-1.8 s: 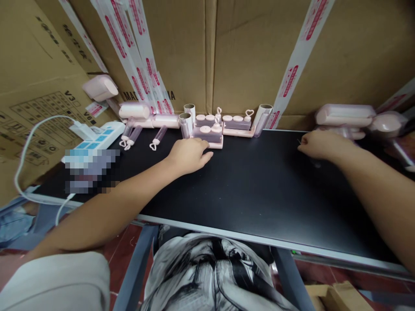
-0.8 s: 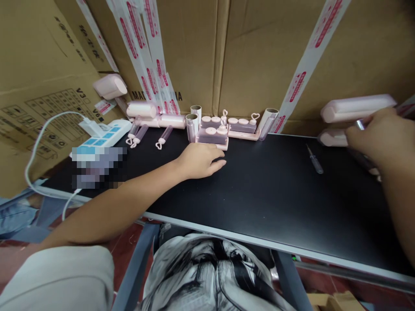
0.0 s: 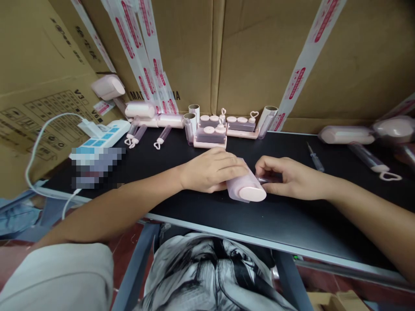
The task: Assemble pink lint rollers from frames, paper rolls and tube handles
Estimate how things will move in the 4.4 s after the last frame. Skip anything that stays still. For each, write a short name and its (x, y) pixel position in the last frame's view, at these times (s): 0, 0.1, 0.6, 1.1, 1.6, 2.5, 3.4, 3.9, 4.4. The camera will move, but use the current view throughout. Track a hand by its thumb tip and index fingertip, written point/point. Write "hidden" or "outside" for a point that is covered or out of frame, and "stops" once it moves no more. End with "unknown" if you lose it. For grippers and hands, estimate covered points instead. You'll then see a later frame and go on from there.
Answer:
pink lint roller frame: (254, 187) (257, 183) (265, 185) (265, 188) (266, 187) (239, 157) (247, 175) (248, 181) (252, 178)
translucent purple roller cover: (240, 184) (239, 183) (239, 145) (253, 145) (247, 139) stops
white paper roll: (245, 181) (248, 179) (251, 181) (251, 184) (251, 183) (234, 146) (247, 161) (248, 168) (249, 162)
clear purple tube handle: (266, 180) (269, 179) (276, 182) (276, 183) (276, 182) (252, 166) (263, 201) (260, 211) (266, 203)
pink heart-loop handle cap: hidden hidden hidden hidden hidden hidden (280, 230) (274, 245) (285, 233)
left hand: (232, 183)/(247, 177) (229, 180)/(245, 175) (231, 157)/(239, 131) (251, 150)/(263, 137) (243, 143)/(254, 131) (246, 154)/(238, 139) (253, 180)/(252, 159) (254, 187)/(254, 170) (255, 177)/(251, 158)
right hand: (260, 190)/(263, 181) (263, 189)/(266, 180) (275, 191)/(271, 182) (274, 193)/(272, 185) (274, 194)/(272, 185) (253, 175)/(256, 164) (264, 163)/(261, 153) (265, 174)/(263, 163) (263, 167)/(262, 158)

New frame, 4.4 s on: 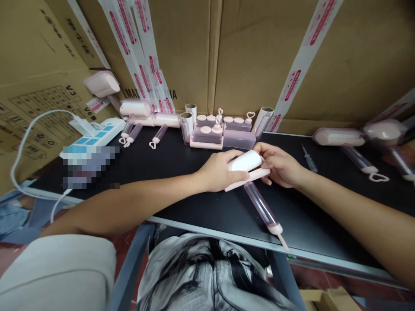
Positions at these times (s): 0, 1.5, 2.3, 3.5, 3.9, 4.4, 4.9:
white paper roll: (245, 162) (238, 151) (236, 160) (233, 171) (233, 171) (233, 171) (233, 165)
round pink roll end cap: hidden (257, 158) (269, 137) hidden (243, 128) (240, 133) (241, 134)
round pink roll end cap: hidden (217, 143) (219, 153) hidden (230, 134) stops
left hand: (250, 178)/(248, 159) (240, 143)/(217, 136) (239, 148)/(218, 146) (244, 146)/(228, 138) (232, 138)/(224, 139) (222, 133)/(218, 138) (213, 122)/(209, 131)
right hand: (259, 168)/(258, 158) (255, 163)/(249, 149) (268, 142)/(270, 131) (219, 152)/(212, 152) (244, 128)/(243, 131) (240, 136)/(241, 137) (228, 163)/(218, 145)

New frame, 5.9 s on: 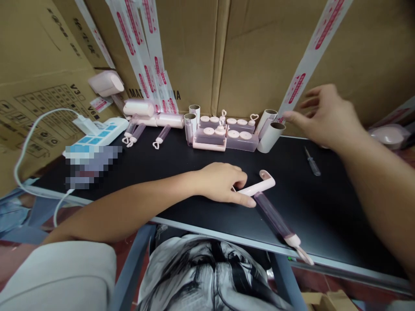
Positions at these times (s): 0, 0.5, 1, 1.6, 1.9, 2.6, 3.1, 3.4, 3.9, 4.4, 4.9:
pink lint roller frame: (255, 187) (246, 122) (218, 148) (195, 154) (187, 152) (197, 168) (188, 150) (163, 127) (164, 129) (170, 129) (175, 119)
clear purple tube handle: (272, 215) (270, 141) (239, 167) (226, 160) (218, 159) (227, 172) (220, 164) (201, 106) (193, 115) (190, 114) (195, 126)
pink heart-loop handle cap: (298, 247) (297, 152) (260, 173) (254, 163) (250, 159) (252, 176) (255, 169) (296, 138) (231, 125) (233, 132) (232, 127)
left hand: (253, 204)/(236, 190) (243, 150)/(224, 155) (239, 175)/(232, 163) (233, 167)/(226, 158) (225, 167)/(222, 156) (221, 184)/(225, 169) (224, 170)/(220, 159) (196, 121)/(189, 124) (196, 123)/(189, 125) (184, 105)/(192, 110) (172, 109)/(198, 116)
right hand: (280, 120)/(302, 97) (286, 144)/(281, 158) (255, 167)/(247, 174) (259, 167)/(244, 156) (254, 165)/(246, 156) (246, 179)/(238, 181) (256, 176)/(245, 155) (279, 139)/(291, 114) (230, 127)/(239, 131) (242, 107)/(248, 108) (230, 127)/(231, 124)

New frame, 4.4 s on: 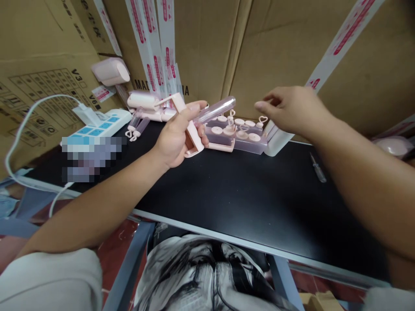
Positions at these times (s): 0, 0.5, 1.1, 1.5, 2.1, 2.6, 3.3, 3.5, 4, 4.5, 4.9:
pink lint roller frame: (189, 125) (195, 115) (208, 122) (219, 144) (231, 166) (233, 173) (233, 181) (233, 183) (234, 189) stops
clear purple tube handle: (216, 110) (217, 125) hidden hidden hidden hidden hidden hidden hidden hidden hidden
small screwdriver: (318, 168) hidden hidden hidden (318, 163) (332, 168) (269, 187) (267, 190) (261, 192) stops
left hand: (202, 101)/(207, 106) (191, 103)/(214, 113) (208, 125)/(204, 136) unknown
right hand: (255, 107)/(260, 109) (239, 127)/(240, 125) (241, 130)/(240, 125) (247, 122)/(245, 117) (310, 164)/(322, 167) (324, 182)/(324, 184) (274, 193)/(262, 194) (272, 195)/(259, 195) (268, 198)/(256, 199) (268, 196)/(256, 198) (266, 194)/(254, 197)

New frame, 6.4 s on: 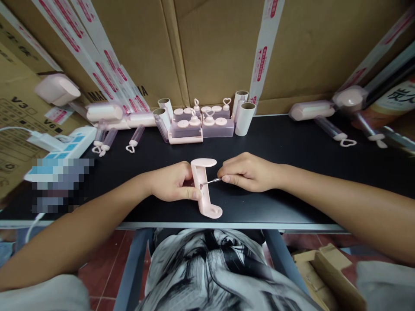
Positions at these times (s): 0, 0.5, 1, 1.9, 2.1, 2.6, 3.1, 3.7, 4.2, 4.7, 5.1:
pink lint roller frame: (203, 187) (201, 169) (201, 168) (202, 164) (203, 163) (203, 163) (202, 166) (205, 161) (206, 149) (279, 85) (282, 87)
clear purple tube handle: hidden hidden hidden hidden hidden hidden hidden hidden (197, 158) (198, 148) (243, 132)
small screwdriver: (219, 180) (226, 165) (221, 173) (219, 175) (218, 175) (219, 174) (216, 175) (220, 171) (235, 157) (299, 103) (298, 102)
left hand: (204, 202)/(200, 198) (206, 184)/(204, 170) (209, 178)/(202, 166) (208, 177)/(199, 162) (210, 187)/(200, 162) (209, 178)/(205, 157) (206, 169)/(203, 159) (208, 168)/(204, 163) (210, 166)/(207, 152) (209, 141)/(200, 132) (245, 124)/(246, 102)
right hand: (223, 182)/(223, 186) (230, 169)/(228, 173) (226, 174)/(231, 183) (220, 176)/(225, 185) (219, 176)/(224, 185) (219, 175)/(222, 184) (215, 176)/(221, 187) (224, 176)/(236, 184) (214, 171)/(234, 166) (266, 112)/(287, 116) (272, 108)/(289, 112)

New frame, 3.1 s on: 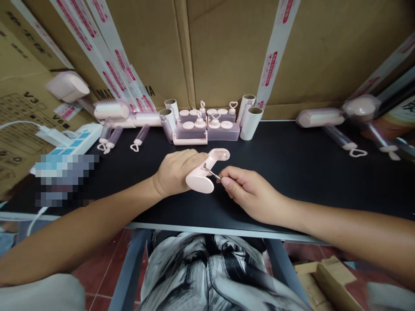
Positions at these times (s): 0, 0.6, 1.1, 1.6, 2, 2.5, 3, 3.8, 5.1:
pink lint roller frame: (206, 168) (209, 163) (212, 152) (290, 90) (293, 93) (290, 93) (257, 174) (233, 151) (228, 140)
clear purple tube handle: hidden hidden (202, 160) (203, 151) (249, 137) (251, 131) stops
small screwdriver: (220, 179) (225, 175) (241, 162) (311, 110) (310, 109) (310, 108) (260, 161) (286, 121) (288, 148)
left hand: (210, 171)/(207, 162) (213, 171)/(209, 165) (216, 170)/(212, 155) (215, 144)/(206, 134) (252, 128)/(254, 106) (253, 128)/(251, 107) (237, 170)/(236, 159) (223, 154)/(219, 149) (221, 146)/(214, 140)
right hand: (219, 180)/(225, 191) (228, 180)/(240, 190) (219, 175)/(240, 171) (275, 118)/(297, 122) (281, 114)/(299, 118) (279, 115)/(299, 117) (258, 176)/(270, 170) (275, 124)/(290, 134) (269, 143)/(288, 146)

